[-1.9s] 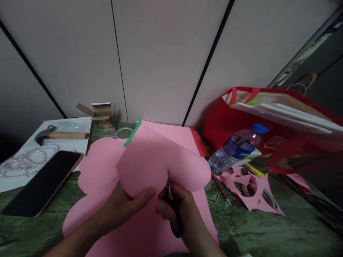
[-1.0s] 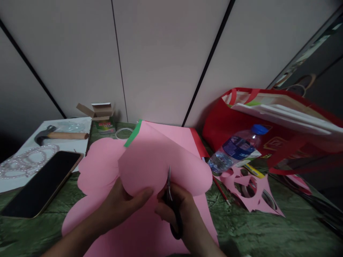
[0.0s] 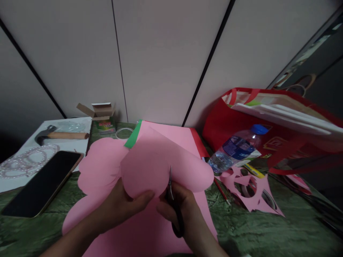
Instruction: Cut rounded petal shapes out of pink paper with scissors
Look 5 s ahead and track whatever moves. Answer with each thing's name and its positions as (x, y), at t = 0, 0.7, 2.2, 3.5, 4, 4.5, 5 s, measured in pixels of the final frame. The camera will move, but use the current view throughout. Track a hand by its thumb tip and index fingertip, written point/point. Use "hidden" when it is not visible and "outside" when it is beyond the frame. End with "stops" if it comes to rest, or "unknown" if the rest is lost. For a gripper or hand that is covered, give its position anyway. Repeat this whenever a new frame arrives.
pink paper sheet with rounded cut: (161, 164) (162, 165) (160, 170) (160, 171) (160, 171) (162, 166) (160, 171)
left hand: (151, 189)/(153, 181) (151, 187)/(153, 181) (149, 177)/(145, 168) (149, 177)/(146, 169) (148, 179)/(146, 171) (148, 178)/(146, 175) (150, 181)/(148, 180)

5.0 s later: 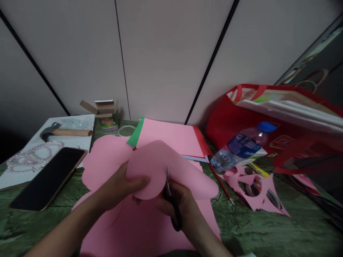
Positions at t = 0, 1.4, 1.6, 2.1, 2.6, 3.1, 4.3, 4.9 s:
pink paper sheet with rounded cut: (163, 168) (165, 165) (168, 158) (170, 166) (171, 165) (168, 164) (175, 170) (173, 172)
left hand: (153, 178)/(151, 177) (153, 174)/(150, 171) (152, 173)/(149, 172) (152, 178)/(150, 179) (151, 177)/(148, 180) (151, 177)/(147, 179) (153, 170)/(152, 170) (156, 174)/(152, 197)
right hand: (153, 203)/(161, 200) (158, 200)/(164, 196) (156, 197)/(163, 200) (154, 200)/(158, 197) (155, 201)/(161, 200) (155, 199)/(163, 202) (149, 205)/(156, 204) (155, 202)/(159, 202)

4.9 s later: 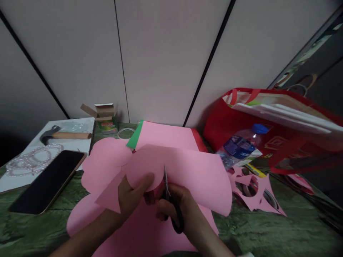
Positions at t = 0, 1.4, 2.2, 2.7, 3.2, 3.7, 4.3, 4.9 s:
pink paper sheet with rounded cut: (171, 173) (166, 173) (164, 173) stops
right hand: (154, 203)/(158, 202) (158, 203)/(155, 206) (156, 201)/(159, 208) (155, 201)/(158, 208) (154, 204)/(158, 208) (156, 203)/(161, 208) stops

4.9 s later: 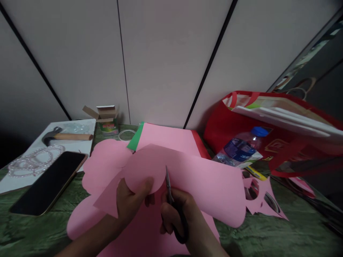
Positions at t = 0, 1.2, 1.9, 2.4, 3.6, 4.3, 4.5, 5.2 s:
pink paper sheet with rounded cut: (163, 173) (163, 176) (162, 176) (162, 175) (159, 178) (156, 180) stops
left hand: (153, 176)/(150, 201) (155, 184)/(155, 209) (157, 184)/(151, 207) (156, 184)/(150, 205) (156, 185)/(154, 201) (157, 189)/(158, 205) (158, 188)/(157, 202) (157, 188)/(156, 201)
right hand: (158, 205)/(162, 209) (155, 210)/(159, 208) (154, 211)/(160, 212) (159, 211)/(163, 215) (154, 214)/(160, 210) (151, 221)/(159, 212) (153, 215)/(160, 210) (153, 212)/(165, 214)

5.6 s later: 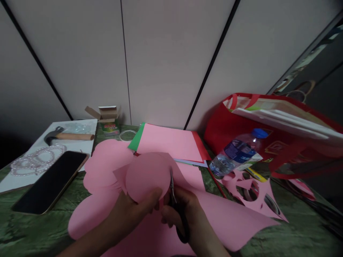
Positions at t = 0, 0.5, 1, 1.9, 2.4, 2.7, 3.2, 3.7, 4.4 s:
pink paper sheet with rounded cut: (155, 178) (155, 177) (154, 173) (153, 179) (152, 180) (151, 179) (150, 175) (150, 174) (148, 177)
left hand: (159, 188)/(158, 206) (158, 188)/(153, 208) (153, 179)/(154, 200) (160, 190)/(157, 202) (158, 190)/(156, 203) (158, 189)/(155, 202) (157, 185)/(155, 199) (155, 177)/(156, 201) (159, 185)/(157, 201)

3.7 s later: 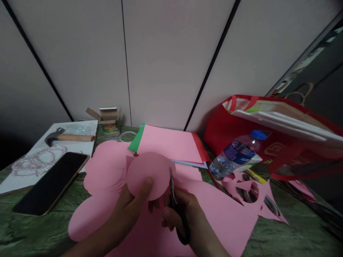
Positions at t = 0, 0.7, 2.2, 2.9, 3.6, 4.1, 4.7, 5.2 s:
left hand: (155, 178)/(156, 201) (159, 186)/(157, 202) (160, 188)/(161, 202) (158, 186)/(156, 201) (158, 185)/(153, 203) (163, 190)/(163, 198) (160, 190)/(157, 201) (162, 190)/(158, 201)
right hand: (160, 210)/(168, 216) (155, 212)/(168, 217) (154, 212)/(165, 212) (154, 213)/(166, 214) (151, 213)/(162, 216) (156, 213)/(161, 208) (152, 217)/(165, 212) (155, 213)/(166, 214)

